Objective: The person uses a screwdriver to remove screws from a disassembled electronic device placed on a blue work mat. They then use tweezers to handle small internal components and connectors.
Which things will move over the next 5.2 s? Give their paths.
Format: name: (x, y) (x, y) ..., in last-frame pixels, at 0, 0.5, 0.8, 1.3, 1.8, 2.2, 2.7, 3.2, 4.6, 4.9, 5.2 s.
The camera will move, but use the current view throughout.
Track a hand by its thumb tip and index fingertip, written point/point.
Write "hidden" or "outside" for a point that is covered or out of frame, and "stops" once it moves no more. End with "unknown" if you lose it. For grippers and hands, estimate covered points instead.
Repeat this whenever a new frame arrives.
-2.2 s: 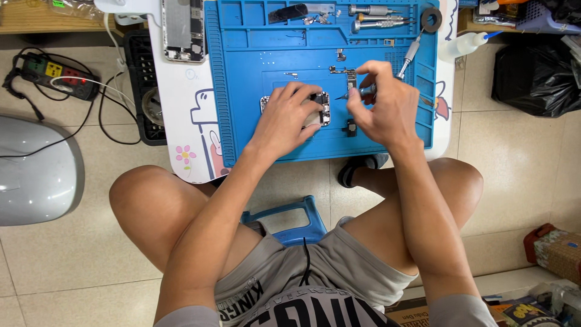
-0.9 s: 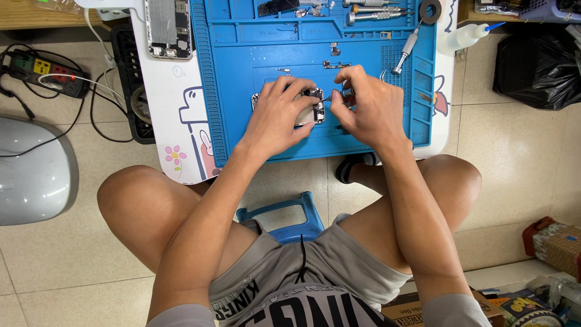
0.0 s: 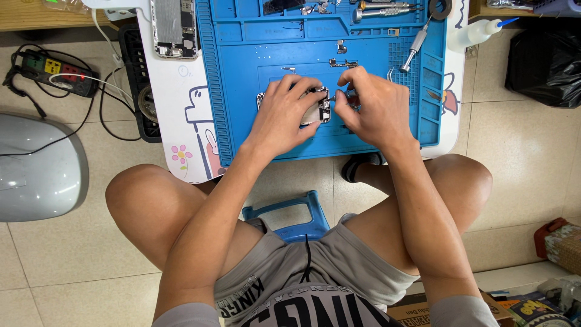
blue precision screwdriver: (352, 98) (350, 97) (349, 98) (344, 97) (348, 98) (348, 97) (349, 98) (348, 98) (351, 90) stops
left hand: (315, 124)/(321, 100) (314, 124)/(320, 101) (315, 123)/(320, 101) (315, 124)/(320, 104) (315, 124)/(319, 104) (314, 124)/(319, 104) (315, 124)/(318, 104) (315, 124)/(318, 105) (295, 121)/(301, 98) (297, 118)/(304, 88) (297, 117)/(303, 86)

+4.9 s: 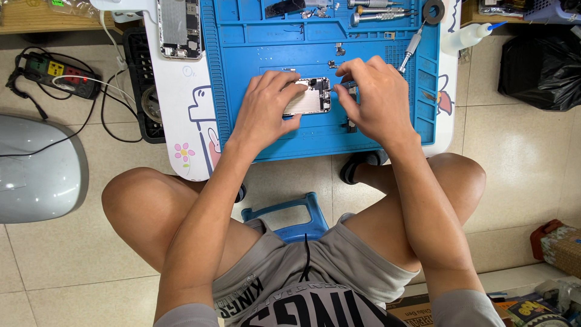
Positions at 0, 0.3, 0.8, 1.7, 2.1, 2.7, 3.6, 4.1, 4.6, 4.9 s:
blue precision screwdriver: (350, 85) (349, 85) (350, 88) (352, 85) (351, 85) (351, 85) (351, 87) (355, 88) (366, 123) (352, 141)
left hand: (297, 118)/(304, 88) (297, 116)/(304, 86) (296, 115)/(305, 88) (297, 115)/(300, 98) (297, 115)/(300, 98) (296, 115)/(301, 99) (297, 115)/(301, 99) (295, 115)/(300, 100) (303, 120)/(307, 104) (309, 155)/(312, 132)
right hand: (335, 86)/(340, 73) (335, 86)/(343, 72) (334, 84)/(342, 72) (341, 86)/(345, 74) (340, 86)/(344, 73) (340, 87)/(344, 74) (341, 88)/(343, 76) (345, 87)/(350, 78) (366, 114)/(369, 119) (355, 133)/(352, 138)

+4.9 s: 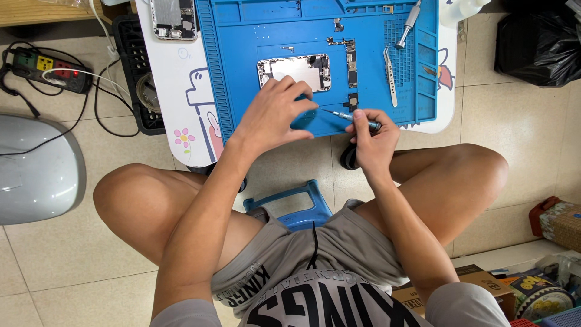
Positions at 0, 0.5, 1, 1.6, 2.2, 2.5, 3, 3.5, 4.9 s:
blue precision screwdriver: (354, 119) (346, 119) (343, 118) (353, 118) (367, 113) (369, 112) (381, 70) (352, 62) (346, 70)
left hand: (310, 135)/(313, 111) (309, 133)/(309, 107) (310, 134)/(311, 110) (313, 136)/(311, 112) (315, 136)/(314, 108) (315, 129)/(314, 106) (315, 100)/(317, 87) (319, 92)/(318, 75) (319, 93)/(316, 77)
right hand: (356, 110)/(354, 116) (350, 110)/(347, 115) (346, 109)/(343, 114) (357, 108)/(354, 114) (373, 103)/(369, 110) (375, 101)/(370, 109) (377, 65)/(382, 65) (341, 58)/(348, 61) (340, 64)/(340, 57)

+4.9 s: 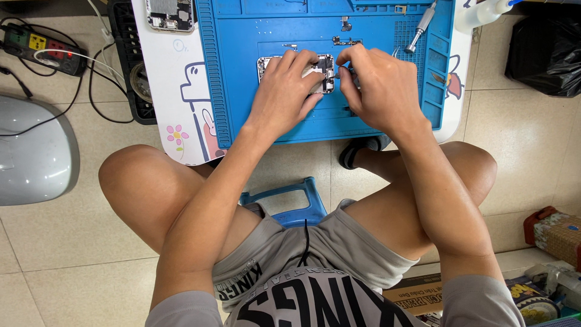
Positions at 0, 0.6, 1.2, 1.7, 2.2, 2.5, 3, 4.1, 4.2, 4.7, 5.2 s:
blue precision screwdriver: (350, 75) (348, 74) (348, 69) (349, 69) (348, 71) (347, 71) (346, 72) (352, 72) (353, 71) (359, 92) (337, 105)
left hand: (320, 96)/(318, 79) (325, 96)/(324, 71) (323, 97)/(322, 71) (322, 95)/(321, 69) (321, 94)/(323, 72) (321, 95)/(324, 71) (321, 97)/(323, 72) (319, 95)/(323, 73) (319, 95)/(323, 72) (300, 89)/(298, 93) (292, 105)/(294, 104)
right hand: (344, 68)/(344, 60) (343, 63)/(345, 62) (337, 59)/(347, 57) (339, 60)/(348, 55) (337, 66)/(341, 55) (342, 72)/(344, 59) (349, 78)/(342, 63) (347, 77)/(345, 65) (350, 76)/(348, 65) (350, 87)/(360, 83) (330, 99)/(337, 97)

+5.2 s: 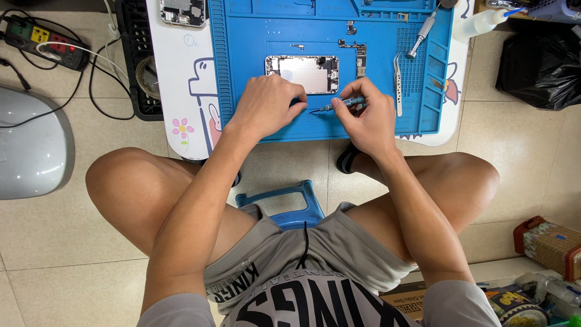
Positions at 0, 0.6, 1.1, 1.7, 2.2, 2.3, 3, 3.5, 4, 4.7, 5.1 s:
blue precision screwdriver: (342, 104) (341, 102) (342, 100) (344, 99) (343, 99) (343, 98) (355, 94) (384, 78) (467, 36) (448, 33) (445, 41)
left hand: (298, 104)/(300, 103) (301, 104)/(305, 104) (303, 104)/(308, 102) (303, 104)/(309, 103) (302, 105)/(307, 103) (303, 104)/(308, 102) (303, 105)/(309, 101) (311, 92)/(315, 89) (332, 89)/(335, 70) (325, 89)/(328, 71) (321, 86)/(328, 55)
right hand: (335, 99)/(342, 97) (336, 93)/(343, 95) (337, 92)/(344, 93) (337, 90)/(343, 91) (336, 92)/(343, 92) (337, 91)/(344, 91) (347, 85)/(354, 85) (372, 69)/(382, 67) (463, 40)/(465, 35) (445, 35)/(447, 33) (417, 56)/(419, 61)

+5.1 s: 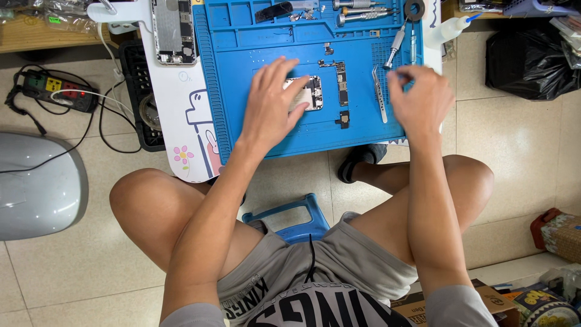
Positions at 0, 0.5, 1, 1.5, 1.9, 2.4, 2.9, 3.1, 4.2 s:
curved metal tweezers: (379, 94) (380, 88) (371, 85) (348, 93) (347, 91) (350, 90) (344, 96) (344, 100) (337, 105)
left hand: (306, 104)/(308, 76) (297, 99)/(290, 80) (308, 113)/(310, 98) (311, 108)/(315, 94) (310, 110)/(316, 94) (312, 112)/(313, 91) (309, 90)/(312, 88) (308, 91)/(310, 89) (304, 105)/(307, 103)
right hand: (392, 68)/(395, 71) (382, 93)/(385, 93) (375, 91)/(372, 89) (344, 88)/(341, 89) (341, 85)/(339, 87) (343, 85)/(339, 87) (342, 90)/(334, 90) (341, 93)/(334, 93) (336, 98)/(330, 102)

